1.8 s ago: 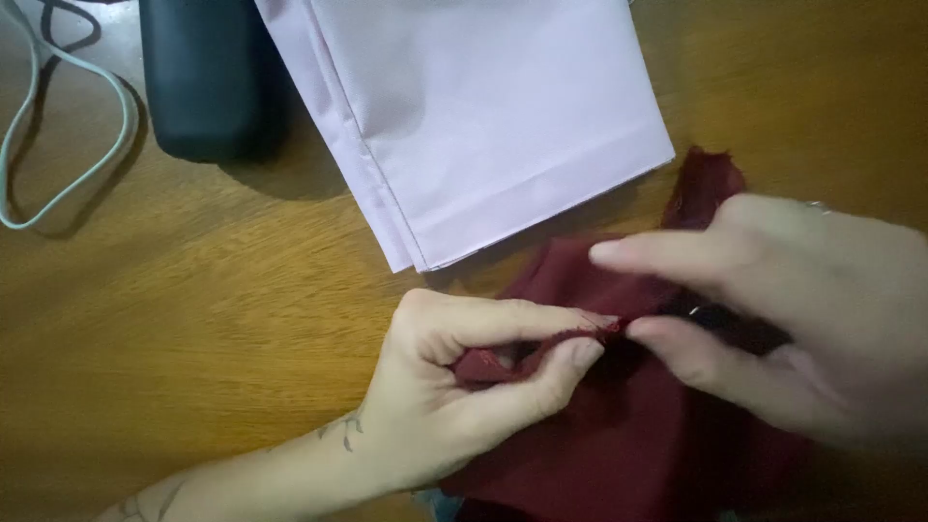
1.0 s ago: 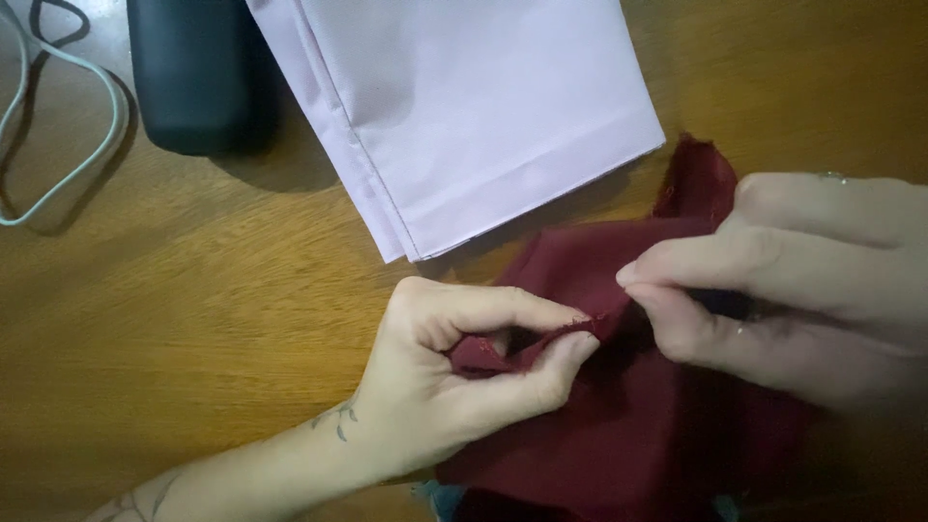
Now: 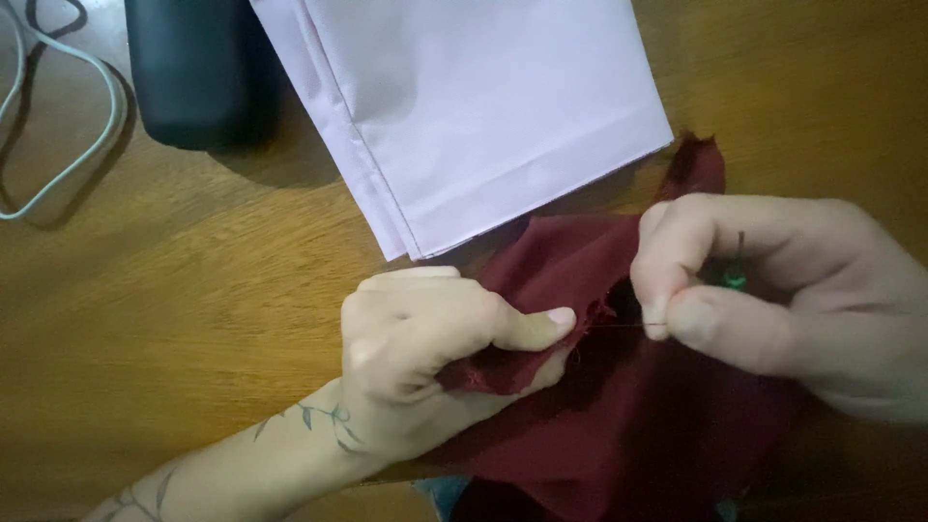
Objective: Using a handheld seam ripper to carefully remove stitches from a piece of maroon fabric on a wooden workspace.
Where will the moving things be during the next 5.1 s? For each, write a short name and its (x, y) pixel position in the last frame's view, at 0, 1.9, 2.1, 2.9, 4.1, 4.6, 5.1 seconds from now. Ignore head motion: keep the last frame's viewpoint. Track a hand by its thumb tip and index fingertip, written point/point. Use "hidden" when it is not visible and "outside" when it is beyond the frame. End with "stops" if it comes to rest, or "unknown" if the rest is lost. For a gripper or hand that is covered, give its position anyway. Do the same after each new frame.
maroon fabric: (624, 377) (625, 358) (635, 365) (651, 376) (637, 366) (632, 364) (621, 365)
green-handled seam ripper: (735, 276) hidden hidden hidden hidden hidden (836, 444)
left hand: (574, 342)/(551, 334) (522, 297)/(509, 339) (531, 297)/(504, 347) (552, 332)/(569, 338) (551, 317)/(536, 359) (559, 316)/(523, 374) (566, 334)/(529, 376)

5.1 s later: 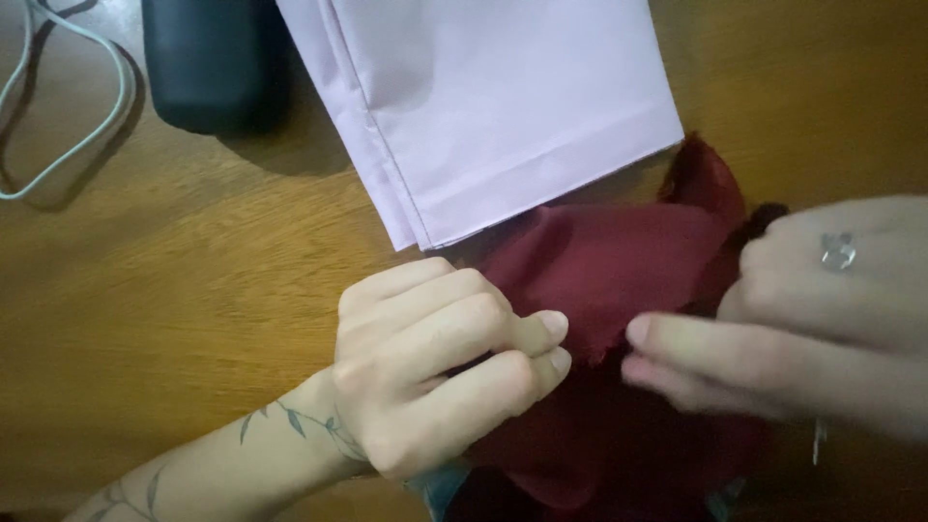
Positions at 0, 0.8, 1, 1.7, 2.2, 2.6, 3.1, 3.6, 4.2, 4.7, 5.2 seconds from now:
maroon fabric: (616, 355) (610, 365) (601, 364) (601, 359) (596, 364) (595, 358) (643, 360) (635, 381) (630, 370) (651, 372) (649, 403)
green-handled seam ripper: (819, 435) (759, 458) (772, 447) (876, 430) (771, 465) (837, 441) (785, 412) (726, 378) hidden hidden hidden
left hand: (564, 325)/(527, 366) (560, 332)/(527, 361) (553, 327)/(530, 345) (529, 328)/(519, 353) (551, 314)/(532, 331) (545, 290)/(549, 313) (581, 292)/(593, 289) (598, 330)/(594, 313) (577, 304)/(577, 302) (586, 309)/(586, 303) (593, 316)/(590, 302)
right hand: (652, 398)/(618, 342) (631, 363)/(601, 340) (616, 356)/(606, 331) (660, 350)/(640, 337) (614, 383)/(592, 336) (671, 381)/(728, 384) (761, 182)/(781, 152) (635, 311)/(606, 288) (758, 239)/(788, 295) unknown

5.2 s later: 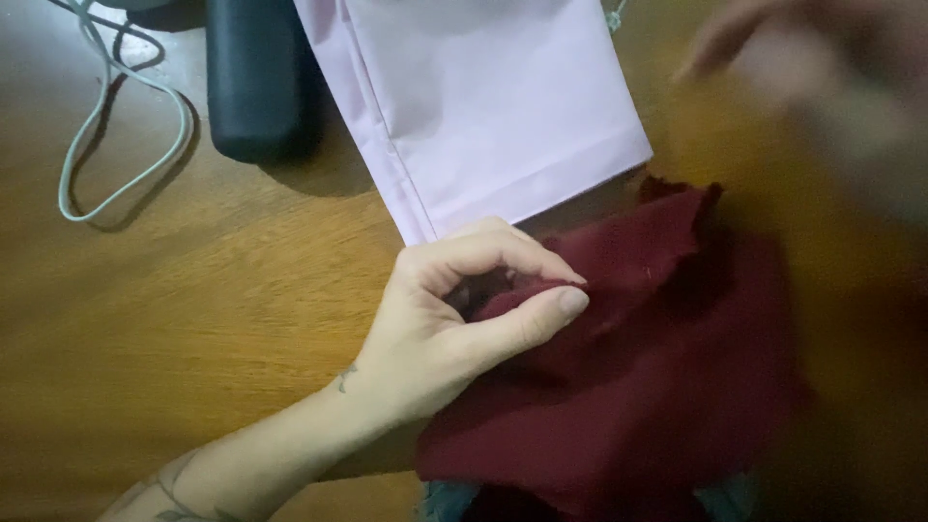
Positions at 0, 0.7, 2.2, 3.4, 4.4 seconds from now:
maroon fabric: (624, 370) (635, 473) (571, 357) (602, 337) (589, 350)
green-handled seam ripper: hidden outside (776, 285) (706, 264) (647, 238)
right hand: (707, 110)/(656, 113) (729, 345)/(717, 293) (646, 290)/(614, 293) (711, 217)/(633, 221) (670, 270)/(611, 250)

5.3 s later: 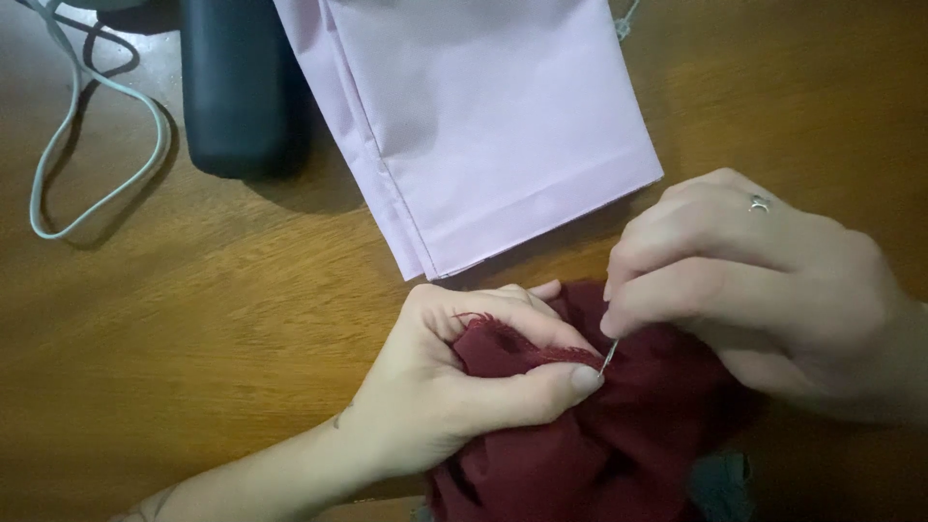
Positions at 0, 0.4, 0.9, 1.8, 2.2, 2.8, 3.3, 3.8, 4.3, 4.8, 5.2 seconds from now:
maroon fabric: (594, 413) (597, 411) (584, 418) (585, 427) (576, 429) (585, 417) (578, 417) stops
green-handled seam ripper: (615, 342) (654, 291) (631, 301) (600, 358) (602, 354) (652, 290) (622, 304) (610, 307) (606, 309) (596, 307) (564, 351)
left hand: (591, 380)/(590, 364) (591, 377)/(583, 365) (590, 385)/(581, 373) (600, 401)/(596, 383) (600, 390)/(595, 375) (600, 390)/(565, 351) (587, 382)/(597, 338) (590, 385)/(601, 358) (590, 388)/(603, 360) (589, 392)/(598, 369) (593, 392)/(597, 376)
right hand: (664, 290)/(616, 322) (689, 241)/(646, 277) (640, 300)/(596, 311) (643, 281)/(605, 346) (627, 288)/(607, 340) (663, 311)/(618, 319) (615, 316)/(575, 307) (603, 332)/(563, 310) (611, 327)/(566, 321) (605, 318)/(564, 327) (594, 337)/(564, 338)

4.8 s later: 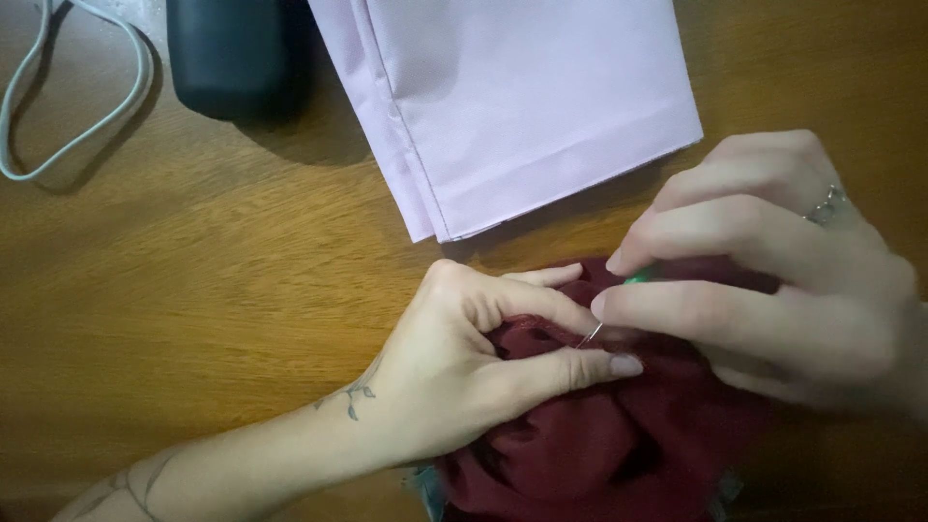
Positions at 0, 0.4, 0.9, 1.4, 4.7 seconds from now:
maroon fabric: (602, 399) (600, 400) (604, 404) (602, 390) (625, 365)
green-handled seam ripper: (634, 281) (593, 329) (632, 301) (810, 413) (792, 357)
left hand: (619, 375)/(629, 350) (625, 375)/(628, 357) (623, 369)/(628, 341) (611, 328)/(610, 303) (616, 333)/(604, 315)
right hand: (645, 294)/(594, 303) (629, 315)/(592, 315) (633, 323)/(614, 281) (668, 333)/(615, 308) (680, 335)/(695, 324)

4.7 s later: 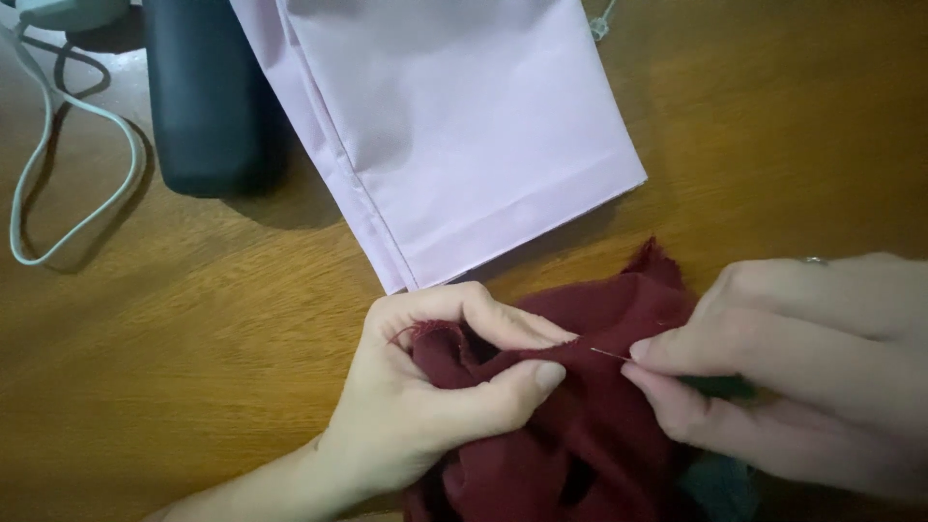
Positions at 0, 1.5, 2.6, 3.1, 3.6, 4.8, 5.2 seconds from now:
maroon fabric: (566, 406) (556, 415) (554, 420) (553, 419) (555, 423) stops
green-handled seam ripper: (725, 386) (703, 385) (695, 388) (687, 386) hidden hidden hidden
left hand: (557, 375)/(545, 359) (560, 375)/(534, 369) (557, 372)/(528, 348) (556, 368)/(529, 351) (561, 371)/(541, 324) (562, 370)/(547, 325) (563, 370)/(550, 328)
right hand: (627, 369)/(638, 359) (623, 362)/(633, 352) (618, 362)/(626, 356) (617, 356)/(622, 354) (636, 359)/(714, 386) (634, 359)/(661, 360) (615, 368)/(613, 360)

